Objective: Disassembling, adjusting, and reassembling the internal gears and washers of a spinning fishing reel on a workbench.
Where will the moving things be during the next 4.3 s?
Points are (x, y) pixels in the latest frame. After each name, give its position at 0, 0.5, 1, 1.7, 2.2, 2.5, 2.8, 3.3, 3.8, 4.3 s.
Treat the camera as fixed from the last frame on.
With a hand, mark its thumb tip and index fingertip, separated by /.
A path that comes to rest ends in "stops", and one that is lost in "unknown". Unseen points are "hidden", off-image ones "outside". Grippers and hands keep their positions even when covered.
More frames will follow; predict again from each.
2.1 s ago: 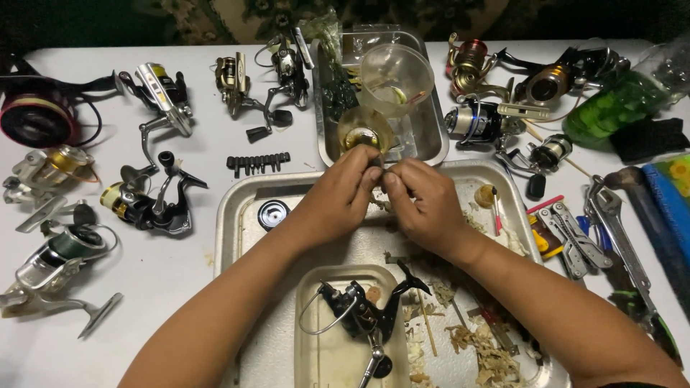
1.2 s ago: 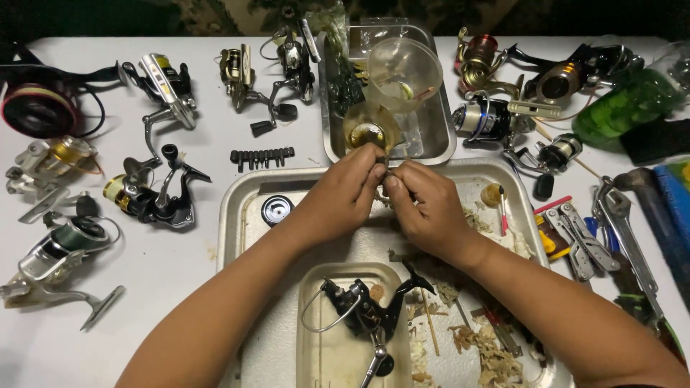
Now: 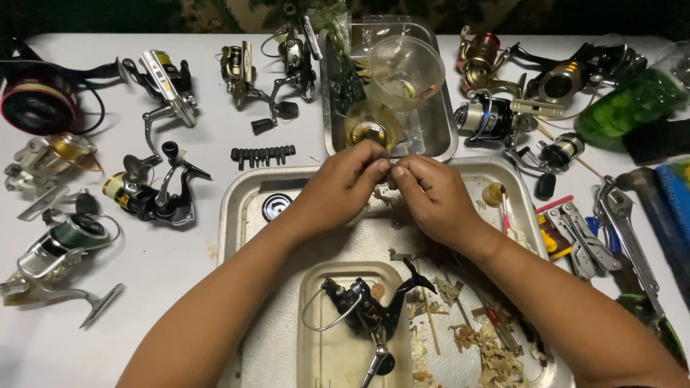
left hand: (385, 166)/(387, 166) (386, 157)/(383, 163) (384, 159)/(386, 165) (387, 162)/(390, 160) (389, 169)/(390, 167) (387, 170)/(392, 167) (390, 177)/(393, 173) (390, 180)/(395, 177) (392, 182)/(394, 178) (387, 172)/(389, 175)
right hand: (398, 163)/(393, 184) (408, 153)/(405, 179) (404, 156)/(401, 178) (399, 161)/(393, 175) (399, 167)/(397, 185) (399, 169)/(401, 188) (401, 174)/(406, 191) (401, 171)/(405, 190) (407, 169)/(412, 189) (405, 164)/(405, 180)

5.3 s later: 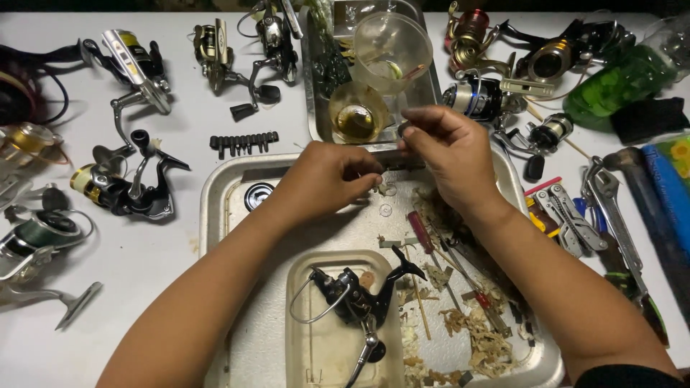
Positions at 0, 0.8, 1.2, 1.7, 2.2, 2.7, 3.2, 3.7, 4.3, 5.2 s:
small metal reel part: hidden (374, 140) (366, 133) (367, 109) (365, 56) (357, 73) (358, 72) (360, 78) (369, 73) (380, 80)
small gray sandpaper strip: (404, 129) (374, 210) stops
red-handled small brush: (413, 72) (413, 72) (413, 72) (415, 71) (423, 45) (414, 71) (424, 62) (430, 62) (406, 72) (406, 72)
left hand: (377, 181)/(383, 172) (371, 157)/(371, 146) (368, 143)/(368, 132) (371, 116)/(369, 93) (366, 67)/(368, 42) (359, 84)/(358, 59) (357, 79)/(357, 61) (360, 90)/(360, 61) (370, 78)/(373, 61) (377, 79)/(384, 94)
right hand: (407, 131)/(408, 114) (393, 143)/(393, 115) (422, 123)/(419, 106) (409, 83)/(414, 78) (438, 37)/(434, 36) (428, 72)/(417, 70) (448, 65)/(437, 65) (451, 63)/(439, 63) (438, 72)/(437, 45) (417, 83)/(419, 102)

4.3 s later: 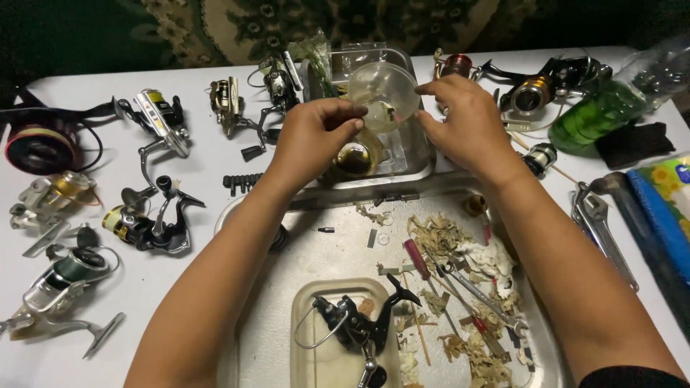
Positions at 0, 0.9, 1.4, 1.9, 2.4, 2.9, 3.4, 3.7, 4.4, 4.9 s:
crumpled stained tissue wad: (430, 234) (430, 234) (430, 234) (429, 236) (404, 182) (403, 181) (395, 169) (404, 171) (416, 168) (400, 179)
left hand: (362, 123)/(364, 108) (366, 126)/(374, 137) (397, 173)/(401, 175) (388, 166)/(401, 149) (410, 180)/(420, 171) (403, 177)/(406, 166) (398, 170)/(399, 159) (404, 170)/(403, 164) (404, 174)/(408, 155) (401, 178)/(411, 157)
right hand: (422, 114)/(420, 92) (400, 128)/(403, 144) (479, 206)/(462, 203) (443, 240)/(447, 234) (419, 175)/(412, 165) (420, 172)/(414, 171) (408, 174)/(403, 172) (412, 177)/(413, 171) (431, 162)/(427, 163) (408, 180)/(405, 172)

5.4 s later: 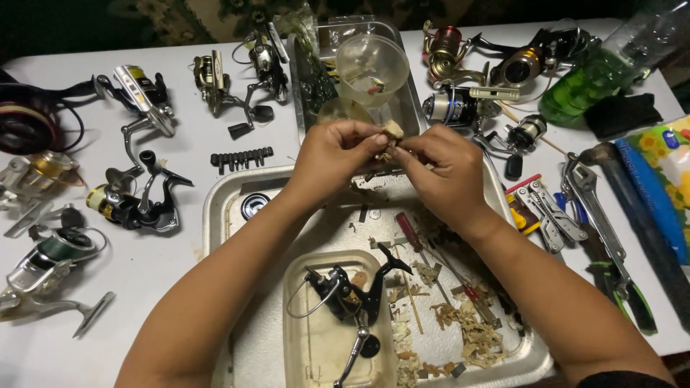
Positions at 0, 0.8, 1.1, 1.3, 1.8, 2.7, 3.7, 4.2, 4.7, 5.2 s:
crumpled stained tissue wad: (389, 141) (380, 177) (371, 217) (371, 217) (371, 217) (371, 217) (371, 217) (368, 216) (383, 148) (383, 152)
left hand: (386, 143)/(388, 131) (379, 185)/(392, 174) (383, 154)/(390, 144) (346, 106)/(370, 109) (401, 167)/(419, 127) (346, 118)/(356, 59) (349, 116)/(358, 64) (378, 140)/(387, 115) (389, 150)/(399, 132) (388, 142)/(404, 126)
right hand: (394, 147)/(396, 145) (429, 140)/(400, 119) (415, 148)/(395, 115) (392, 157)/(377, 117) (383, 172)/(386, 131) (389, 170)/(374, 150) (387, 177)/(372, 140) (383, 225)/(393, 211) (396, 152)/(390, 146) (388, 160)/(379, 157)

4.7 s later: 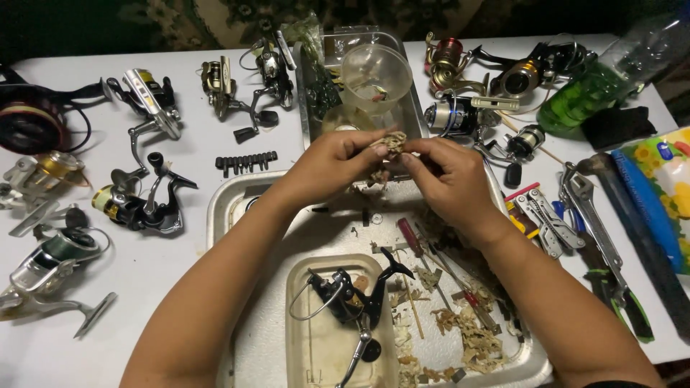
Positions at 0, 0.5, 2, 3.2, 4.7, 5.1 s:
crumpled stained tissue wad: (388, 152) (388, 155) (393, 154) (380, 216) (366, 220) (366, 220)
small stained tissue scrap: hidden hidden hidden (437, 214) (438, 207) (415, 164)
left hand: (393, 154)/(403, 137) (392, 146)/(408, 131) (384, 144)/(402, 119) (388, 218)/(395, 213) (388, 158)/(388, 149) (387, 152)/(387, 135)
right hand: (400, 156)/(394, 150) (392, 164)/(383, 160) (388, 165)/(386, 156) (465, 170)/(434, 153) (435, 218)/(432, 205) (422, 151)/(415, 145)

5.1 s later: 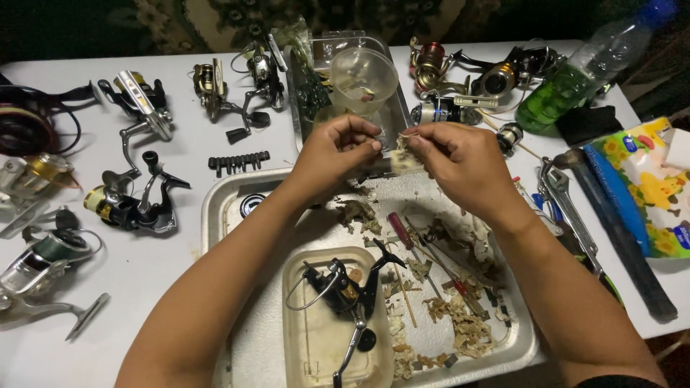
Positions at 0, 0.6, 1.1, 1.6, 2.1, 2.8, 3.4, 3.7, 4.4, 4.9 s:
crumpled stained tissue wad: (357, 214) (357, 214) (357, 214) (357, 214) (357, 214) (330, 230) (323, 227) stops
small stained tissue scrap: (404, 156) (391, 154) (403, 155) (427, 197) (427, 197) hidden hidden hidden hidden hidden
left hand: (378, 147)/(377, 132) (385, 152)/(379, 131) (390, 155)/(394, 144) (389, 166)/(389, 162) (384, 193)/(390, 185) (321, 234)/(326, 222) (326, 196)/(333, 181) (287, 192)/(321, 124) (300, 214)/(330, 162) (229, 151)/(280, 119)
right hand: (410, 144)/(403, 139) (389, 154)/(383, 141) (391, 150)/(396, 153) (402, 167)/(400, 144) (425, 164)/(417, 152) (395, 183)/(392, 188) (383, 197)/(374, 190) (399, 180)/(381, 162) (388, 206)/(366, 184) (367, 196)/(355, 147)

